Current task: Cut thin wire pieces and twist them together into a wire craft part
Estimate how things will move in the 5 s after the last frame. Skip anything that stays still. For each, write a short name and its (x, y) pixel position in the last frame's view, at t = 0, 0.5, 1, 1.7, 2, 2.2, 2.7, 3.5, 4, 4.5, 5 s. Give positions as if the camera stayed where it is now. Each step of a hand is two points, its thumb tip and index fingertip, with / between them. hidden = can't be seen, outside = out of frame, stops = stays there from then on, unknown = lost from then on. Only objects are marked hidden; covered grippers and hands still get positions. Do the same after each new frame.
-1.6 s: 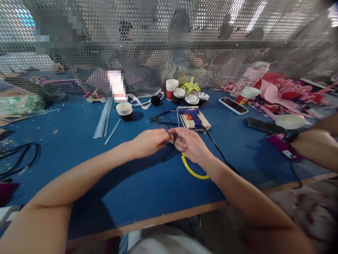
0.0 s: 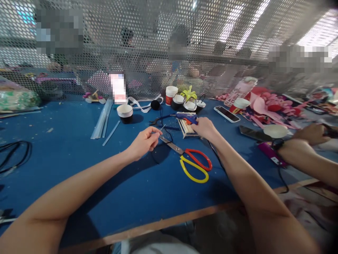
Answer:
blue hot glue gun: (190, 119) (197, 113) (199, 129) (198, 133) (199, 132) (199, 133) (199, 133) (198, 134) (198, 135) (199, 137) (198, 139)
thin silver wire: (158, 132) (157, 130) (157, 134) (153, 140) stops
right hand: (192, 125)/(194, 126) (195, 123)/(196, 124) (189, 136)/(187, 140) (186, 139)/(186, 141) (187, 139)/(187, 142) (187, 138)/(187, 142) (187, 139)/(188, 142) (187, 140)/(188, 145) (186, 141)/(188, 145) (188, 144)/(188, 143) (188, 146)/(187, 143)

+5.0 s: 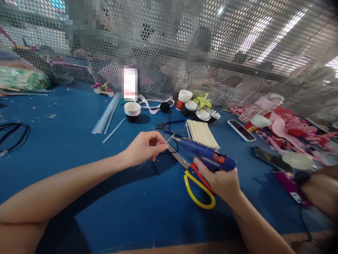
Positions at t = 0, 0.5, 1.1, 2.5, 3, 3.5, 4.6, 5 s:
blue hot glue gun: (209, 155) (214, 154) (211, 154) (214, 151) (212, 152) (217, 136) (215, 143) (215, 143)
thin silver wire: (160, 150) (160, 153) (160, 153) (159, 152) (159, 153) (161, 144) (168, 165) (182, 160)
short black strip: (155, 167) (155, 167) (155, 167) (155, 167) (155, 167) (155, 167) (155, 167) (162, 157)
left hand: (169, 147)/(164, 148) (171, 146)/(166, 148) (171, 145)/(167, 148) (171, 145)/(166, 147) (171, 144)/(168, 147) (172, 137)/(168, 139) (173, 158)/(167, 157) (158, 172)/(159, 170)
right hand: (198, 163)/(197, 159) (197, 159)/(198, 160) (197, 159)/(198, 160) (199, 157)/(199, 162) (198, 157)/(198, 162) (207, 142)/(206, 144) (166, 167)/(164, 168) (181, 157)/(175, 153)

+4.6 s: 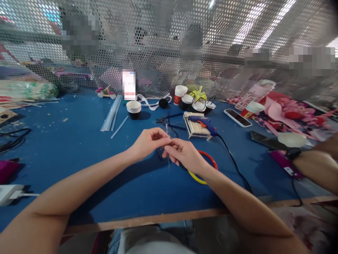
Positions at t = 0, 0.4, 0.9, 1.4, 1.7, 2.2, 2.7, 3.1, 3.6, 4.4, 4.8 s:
thin silver wire: (168, 146) (180, 143) (184, 136) (173, 139) (171, 137) (170, 136) stops
short black strip: (159, 153) (164, 144) (128, 94) (163, 132) (164, 130) (164, 132) (166, 135) stops
left hand: (172, 140)/(167, 140) (161, 157)/(162, 155) (134, 99)/(132, 101) (164, 135)/(164, 137) (163, 132)/(162, 133) (162, 131)/(161, 132) (163, 133)/(162, 135) stops
right hand: (166, 147)/(165, 150) (178, 139)/(174, 138) (185, 133)/(181, 133) (176, 140)/(173, 138) (171, 135)/(168, 133) (171, 134)/(169, 137) (167, 139)/(168, 141) (168, 138)/(169, 142) stops

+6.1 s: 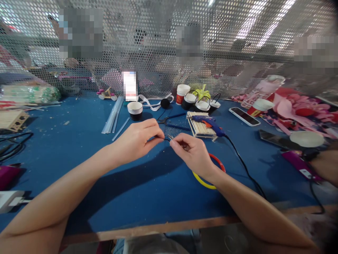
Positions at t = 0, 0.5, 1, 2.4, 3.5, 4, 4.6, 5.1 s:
thin silver wire: (171, 142) (171, 143) (172, 142) (168, 146) (171, 143) (168, 148) (170, 145) (173, 141)
short black strip: (166, 140) (166, 141) (167, 141) (165, 146) (168, 142) (165, 148) (169, 145) (171, 141)
left hand: (162, 139)/(163, 139) (162, 138)/(162, 139) (164, 142)/(163, 143) (163, 143)/(162, 146) (165, 143)/(164, 147) (165, 144)/(164, 147) (166, 145)/(165, 147) (169, 144)/(167, 146)
right hand: (172, 142)/(174, 149) (171, 144)/(173, 151) (173, 141)/(173, 147) (169, 149)/(171, 155) (172, 142)/(174, 148) (169, 151)/(171, 157) (172, 147)/(172, 153) (173, 140)/(176, 147)

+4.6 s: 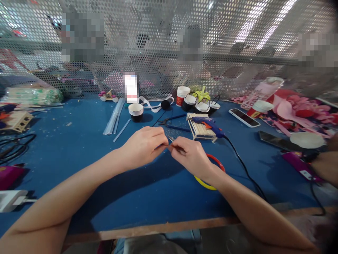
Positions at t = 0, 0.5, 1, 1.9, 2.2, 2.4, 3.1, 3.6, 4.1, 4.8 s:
right hand: (172, 148)/(173, 153) (173, 141)/(176, 148) (171, 150)/(173, 155) (173, 147)/(173, 152) (176, 144)/(175, 148) (175, 150)/(173, 154) (173, 147)/(173, 151) (172, 151)/(172, 155) (173, 152)/(172, 156) (174, 144)/(173, 147)

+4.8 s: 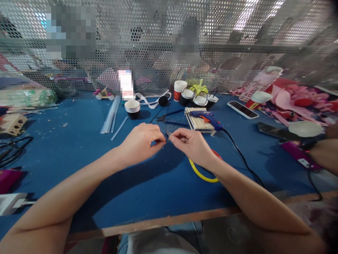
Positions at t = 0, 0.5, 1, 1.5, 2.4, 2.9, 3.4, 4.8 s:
thin silver wire: (168, 138) (166, 143) (170, 137) (166, 140) (168, 137) (175, 151) (168, 152) (160, 159)
short black strip: (167, 138) (164, 143) (169, 137) (163, 138) (166, 134) (169, 131) (168, 133) (169, 143)
left hand: (165, 142)/(164, 145) (163, 139)/(162, 141) (167, 142)/(165, 144) (161, 136)/(160, 139) (165, 134)/(164, 133) (169, 134)/(167, 132) (169, 135)/(166, 135) (172, 144)/(169, 147)
right hand: (171, 139)/(170, 143) (170, 147)/(169, 150) (171, 140)/(169, 143) (169, 141)/(167, 143) (168, 139)/(168, 140) (169, 136)/(170, 137) (168, 138)/(170, 135) (168, 139)/(172, 142)

